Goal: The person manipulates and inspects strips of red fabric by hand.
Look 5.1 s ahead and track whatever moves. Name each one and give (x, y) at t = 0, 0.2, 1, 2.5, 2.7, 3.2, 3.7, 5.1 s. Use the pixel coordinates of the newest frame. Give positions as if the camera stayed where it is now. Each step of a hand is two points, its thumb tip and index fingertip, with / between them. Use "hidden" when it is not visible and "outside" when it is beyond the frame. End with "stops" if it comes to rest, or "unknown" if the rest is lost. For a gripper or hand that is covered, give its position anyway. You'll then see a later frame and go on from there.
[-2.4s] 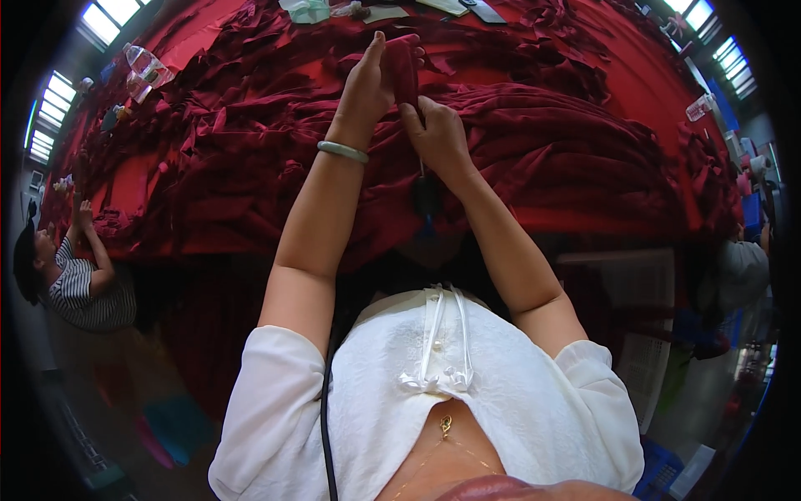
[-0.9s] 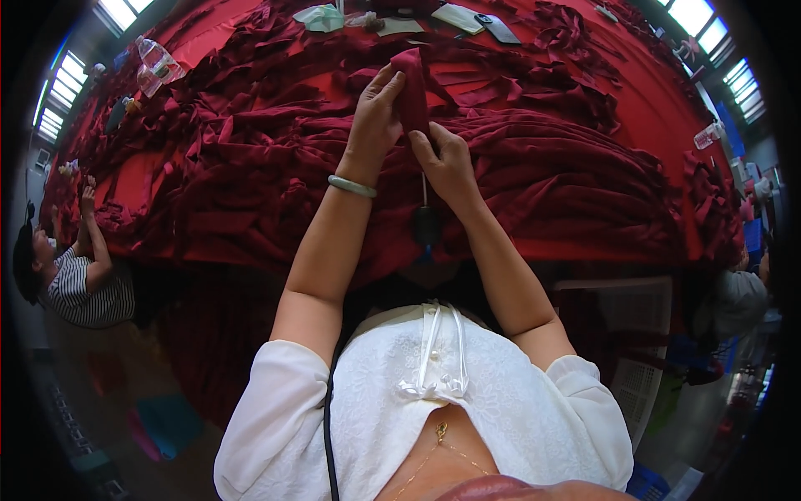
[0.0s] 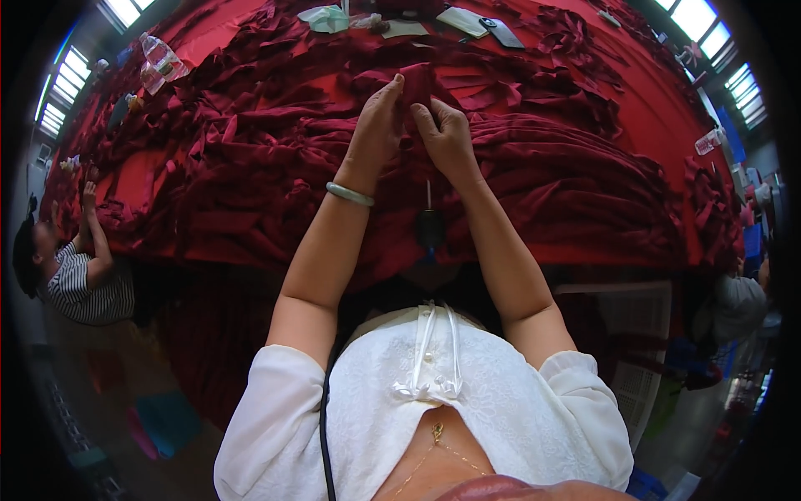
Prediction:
dark red fabric strip: (416, 90) (417, 88) (421, 104) (420, 102) (420, 97) (420, 94) (422, 108) (423, 123)
left hand: (405, 94)/(411, 77) (403, 62)/(414, 62) (406, 81)/(409, 75) (409, 69)/(418, 75) (407, 65)/(416, 69) (409, 69)/(412, 69) (409, 71)/(413, 74) (408, 63)/(417, 64)
right hand: (416, 106)/(424, 119) (419, 118)/(422, 132) (424, 133)/(433, 147) (413, 128)/(414, 134) (414, 121)/(417, 130) (417, 113)/(427, 126) (416, 60)/(428, 80) (422, 75)/(429, 83)

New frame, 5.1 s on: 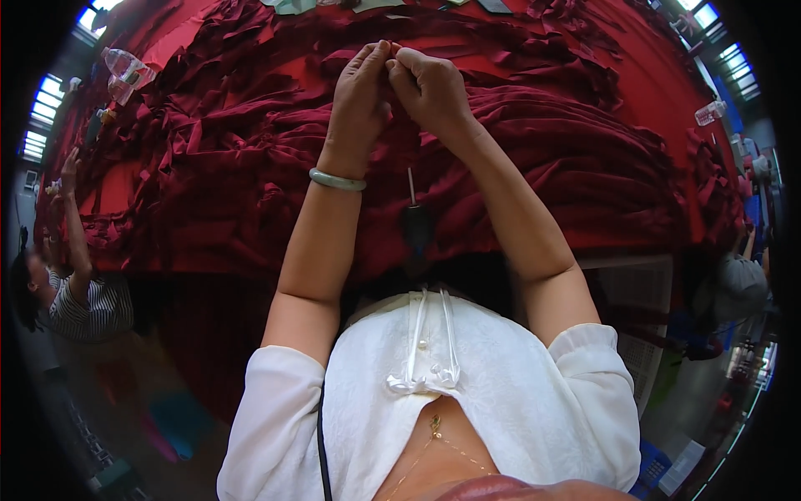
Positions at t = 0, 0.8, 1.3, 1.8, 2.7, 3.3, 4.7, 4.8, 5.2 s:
dark red fabric strip: (400, 106) (445, 31) (499, 52) (404, 22) (466, 27) (450, 22) hidden hidden hidden
dark red fabric strip: hidden hidden hidden hidden hidden hidden (379, 97) (378, 97) (388, 60)
left hand: (379, 39)/(390, 39) (324, 41)/(319, 34) (291, 36)/(291, 25) (384, 11)/outside (348, 59)/(346, 65) (368, 69)/(365, 69) (363, 91)/(381, 84) (368, 92)/(381, 83) (386, 54)/(385, 56)
right hand: (396, 51)/(405, 59) outside (703, 103)/(700, 104) (445, 14)/(434, 11) (648, 45)/(649, 50) (540, 27)/(538, 11) (390, 86)/(399, 90) (389, 88)/(397, 89) (396, 50)/(407, 48)

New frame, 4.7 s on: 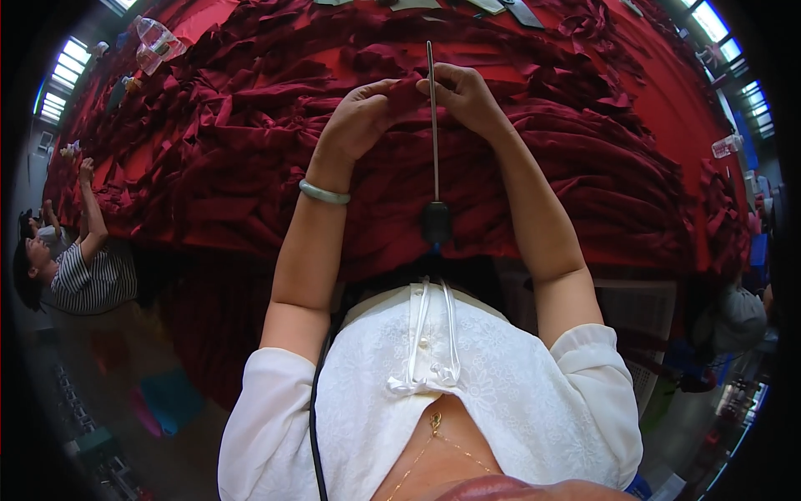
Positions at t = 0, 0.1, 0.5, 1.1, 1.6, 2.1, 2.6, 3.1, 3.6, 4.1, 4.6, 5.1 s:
dark red fabric strip: (407, 95) (406, 95) (418, 61) (428, 50) (432, 45) (421, 59) (438, 94) (434, 76) (421, 93) (434, 101) (431, 78) (427, 80)
left hand: (393, 87)/(410, 82) (397, 89)/(410, 82) (417, 54)/(416, 56) (417, 48)/(419, 56) (420, 38)/(422, 47) (399, 33)/(417, 43) (440, 122)/(452, 130) (433, 85)/(440, 89) (405, 68)/(415, 78) (385, 83)/(399, 92) (419, 88)/(421, 97) (420, 141)/(420, 154)
right hand: (418, 85)/(426, 90) (417, 87)/(425, 90) (426, 51)/(438, 50) (438, 61)/(441, 69) (428, 50)/(432, 68) (419, 73)/(427, 85) (430, 13)/(429, 38) (444, 78)/(444, 100) (419, 120)/(427, 129) (420, 38)/(430, 44) (425, 99)/(437, 102) outside/(425, 7)

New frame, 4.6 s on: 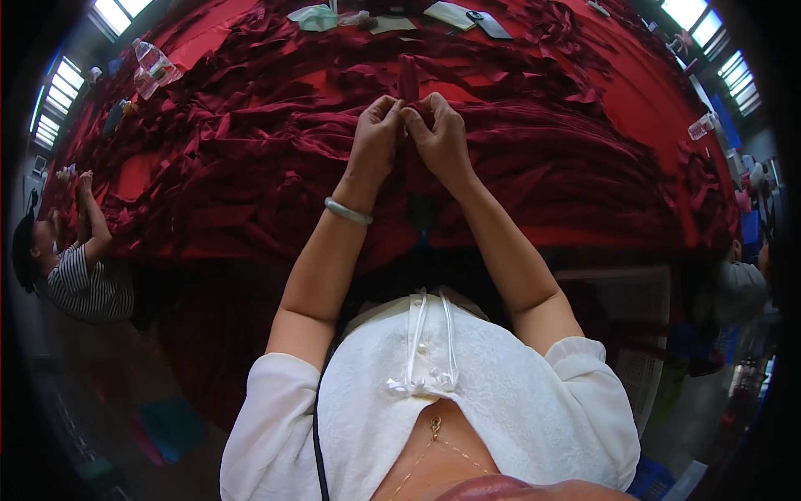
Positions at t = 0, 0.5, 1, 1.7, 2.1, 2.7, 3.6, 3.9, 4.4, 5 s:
dark red fabric strip: (409, 90) (406, 93) (406, 87) (408, 115) (408, 88) (403, 105) (398, 80) (398, 77) (408, 102) (397, 84)
left hand: (399, 100)/(401, 108) (403, 147)/(404, 159) (376, 79)/(386, 87) (401, 138)/(404, 152) (400, 71)/(403, 80) (391, 86)/(399, 91) (387, 59)/(398, 63) (389, 61)/(399, 69) (384, 89)/(385, 102) (388, 63)/(397, 69)
right hand: (405, 109)/(416, 112) (384, 16)/(400, 28) (394, 98)/(410, 94) (387, 33)/(390, 50) (405, 100)/(415, 108) (391, 50)/(393, 51) (399, 91)/(418, 105) (401, 89)/(418, 102) (416, 93)/(424, 108) (396, 95)/(401, 104)

